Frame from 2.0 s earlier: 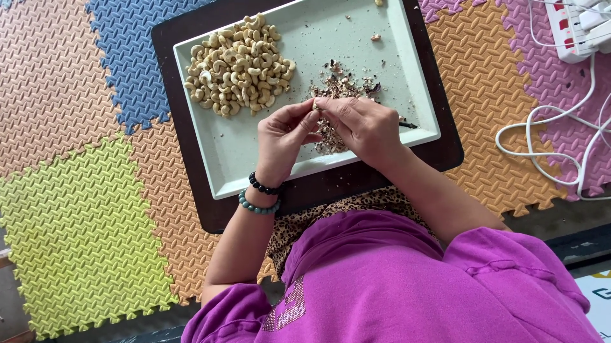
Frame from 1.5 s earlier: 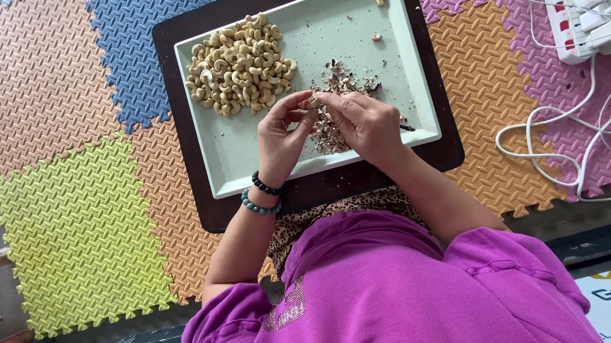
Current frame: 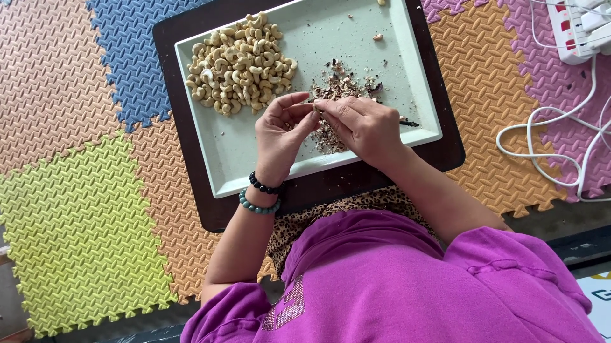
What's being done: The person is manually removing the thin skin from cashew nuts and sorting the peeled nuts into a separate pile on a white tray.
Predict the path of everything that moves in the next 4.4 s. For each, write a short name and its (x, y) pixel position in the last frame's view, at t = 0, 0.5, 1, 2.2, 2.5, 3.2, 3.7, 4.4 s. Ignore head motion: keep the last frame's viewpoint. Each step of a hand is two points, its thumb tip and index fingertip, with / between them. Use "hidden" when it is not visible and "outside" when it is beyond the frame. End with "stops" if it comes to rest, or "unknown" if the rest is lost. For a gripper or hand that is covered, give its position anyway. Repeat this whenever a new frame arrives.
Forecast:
cashew nut: (316, 109) (321, 111) (317, 104) (318, 95) (319, 97) (321, 100) (321, 98) hidden
left hand: (317, 114)/(305, 94) (322, 117)/(307, 95) (318, 110)/(312, 104) (312, 96)/(312, 84) (324, 108)/(317, 86) (322, 108)/(317, 90) (315, 105)/(316, 85) (253, 76)/(255, 61)
right hand: (326, 113)/(319, 103) (329, 109)/(325, 105) (331, 107)/(327, 104) (337, 101)/(331, 93) (334, 103)/(329, 97) (335, 104)/(327, 97) (339, 102)/(329, 94) (336, 104)/(331, 93)

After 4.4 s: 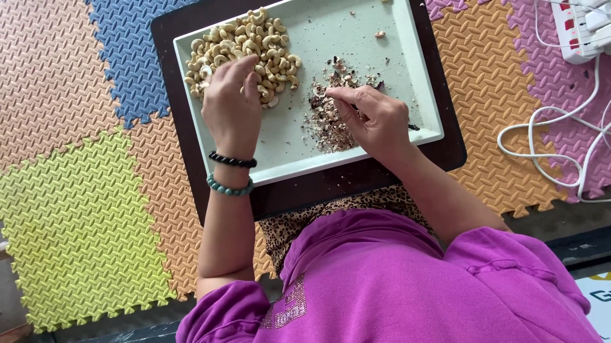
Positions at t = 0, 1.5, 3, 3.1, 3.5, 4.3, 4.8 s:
cashew nut: hidden (317, 92) (315, 99) (315, 100) (313, 96) (316, 98) (322, 107)
left hand: (252, 74)/(254, 58) (316, 99)/(316, 89) (306, 102)/(309, 93) (306, 101)/(310, 93) (304, 97)/(313, 102) (308, 100)/(316, 103) (310, 104)/(318, 103)

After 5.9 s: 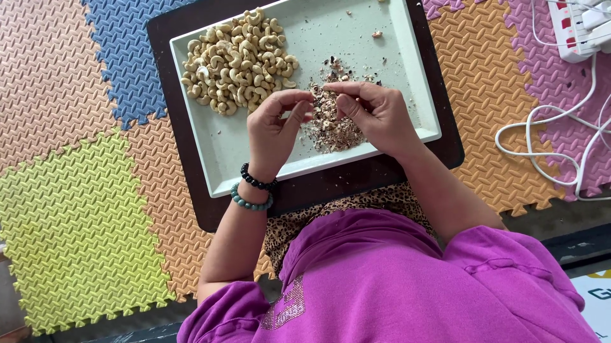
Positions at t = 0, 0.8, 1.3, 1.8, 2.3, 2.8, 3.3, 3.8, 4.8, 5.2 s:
left hand: (305, 101)/(308, 94) (326, 124)/(328, 120) (315, 102)/(312, 80) (310, 98)/(315, 83) (318, 104)/(317, 87) (320, 101)/(315, 85) (321, 105)/(317, 92) (321, 105)/(318, 93) (324, 110)/(319, 96) (318, 107)/(313, 96)
right hand: (337, 98)/(328, 90) (341, 92)/(332, 85) (336, 92)/(326, 86) (333, 96)/(326, 82) (327, 102)/(322, 84) (328, 103)/(322, 91) (329, 103)/(324, 91) (326, 105)/(324, 91) (330, 104)/(327, 99) (334, 99)/(329, 90)

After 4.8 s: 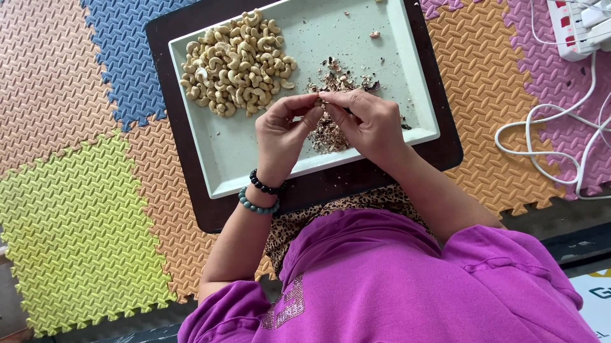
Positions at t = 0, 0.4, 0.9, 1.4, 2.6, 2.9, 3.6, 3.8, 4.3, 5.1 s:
left hand: (322, 111)/(317, 97) (316, 108)/(311, 97) (317, 110)/(312, 99) (318, 111)/(314, 100) (319, 114)/(311, 105) (319, 110)/(311, 104) (315, 109)/(311, 103) (316, 111)/(311, 105) (307, 106)/(307, 102) (307, 103)/(308, 89)

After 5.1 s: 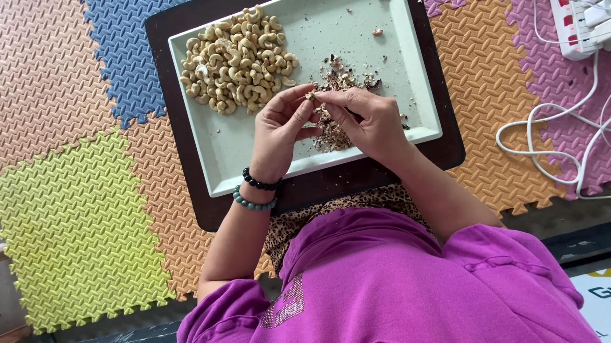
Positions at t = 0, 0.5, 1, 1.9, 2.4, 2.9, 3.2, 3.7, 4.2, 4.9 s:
small black-handled knife: (354, 112) (355, 113) (359, 113) (369, 110) (368, 110) (366, 111) (366, 112) (359, 113) (372, 101) (369, 105)
cashew nut: (310, 96) (314, 97) (315, 98) (312, 96) (311, 99) (310, 102) (313, 108) (312, 112) hidden hidden
left hand: (308, 102)/(309, 87) (310, 105)/(310, 92) (308, 103)/(312, 91) (305, 98)/(313, 96) (302, 96)/(315, 99) (302, 95)/(317, 114) (303, 97)/(313, 118) (305, 99)/(314, 121) (301, 100)/(298, 88) (278, 88)/(278, 83)
right hand: (328, 103)/(319, 98) (328, 104)/(320, 93) (330, 102)/(320, 93) (327, 106)/(319, 98) (326, 107)/(317, 97) (324, 109)/(315, 99) (324, 108)/(315, 102) (328, 100)/(318, 97) (346, 86)/(345, 73) (342, 95)/(339, 84)

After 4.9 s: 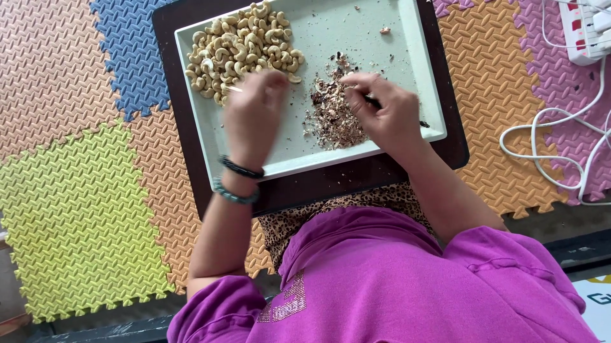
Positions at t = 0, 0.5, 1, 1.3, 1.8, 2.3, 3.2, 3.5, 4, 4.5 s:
small black-handled knife: (375, 103) (373, 116) (375, 114) (374, 107) (364, 108) (370, 108) (372, 109) (375, 109) (372, 111) (363, 109)
left hand: (284, 83)/(284, 79) (237, 29)/(241, 23) (245, 49)/(237, 52) (289, 72)/(284, 78) (322, 103)/(317, 100) (326, 107)/(314, 88) (325, 109)/(313, 88) (326, 108)/(314, 88) (323, 111)/(318, 97) (317, 101)/(317, 94)
right hand: (349, 91)/(346, 81) (327, 117)/(319, 111) (326, 117)/(320, 108) (338, 96)/(333, 83) (336, 101)/(327, 95) (335, 102)/(328, 96) (332, 102)/(327, 98) (333, 105)/(328, 100) (337, 103)/(327, 97) (335, 100)/(328, 96)

